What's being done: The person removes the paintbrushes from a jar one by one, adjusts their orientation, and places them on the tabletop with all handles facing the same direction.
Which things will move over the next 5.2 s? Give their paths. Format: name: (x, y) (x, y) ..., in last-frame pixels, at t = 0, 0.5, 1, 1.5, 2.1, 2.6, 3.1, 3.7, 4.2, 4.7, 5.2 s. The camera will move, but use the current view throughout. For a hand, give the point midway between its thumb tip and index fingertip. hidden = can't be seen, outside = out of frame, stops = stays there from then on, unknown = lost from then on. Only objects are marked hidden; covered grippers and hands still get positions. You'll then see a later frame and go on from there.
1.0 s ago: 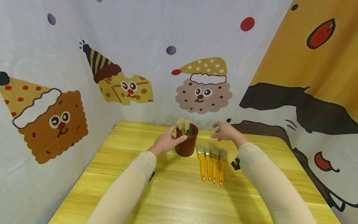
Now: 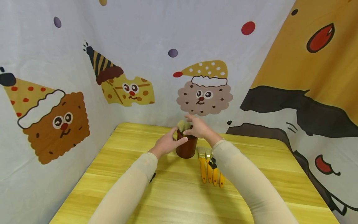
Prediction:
narrow yellow-handled paintbrush: (187, 129) (190, 130) (192, 131) (192, 131) (205, 122) (238, 136) (235, 150) (233, 165) (231, 168) stops
right hand: (185, 124) (187, 126) (191, 128) (191, 128) (212, 107) (242, 118) (239, 133) (234, 148) (233, 153) (232, 154) (231, 156)

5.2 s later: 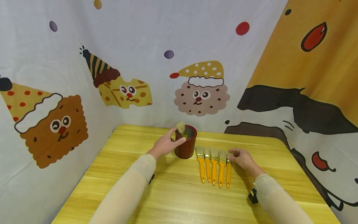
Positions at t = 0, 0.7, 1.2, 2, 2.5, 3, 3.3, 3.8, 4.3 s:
right hand: (230, 155) (229, 155) (230, 153) (233, 140) (222, 126) (195, 121) (185, 123) (181, 125) (179, 125)

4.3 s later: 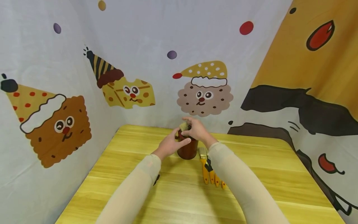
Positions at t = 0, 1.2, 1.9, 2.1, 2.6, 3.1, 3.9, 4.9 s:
wide yellow-handled paintbrush: (185, 131) (185, 133) (191, 125) (195, 120) (217, 118) (241, 128) (257, 139) (263, 155)
right hand: (182, 126) (184, 130) (192, 113) (198, 106) (223, 103) (247, 113) (264, 123) (270, 140)

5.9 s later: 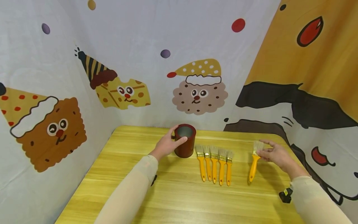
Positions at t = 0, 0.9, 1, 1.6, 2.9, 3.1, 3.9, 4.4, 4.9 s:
wide yellow-handled paintbrush: (255, 161) (252, 166) (251, 166) (250, 168) (247, 166) stops
right hand: (260, 147) (255, 151) (254, 152) (253, 153) (250, 153) stops

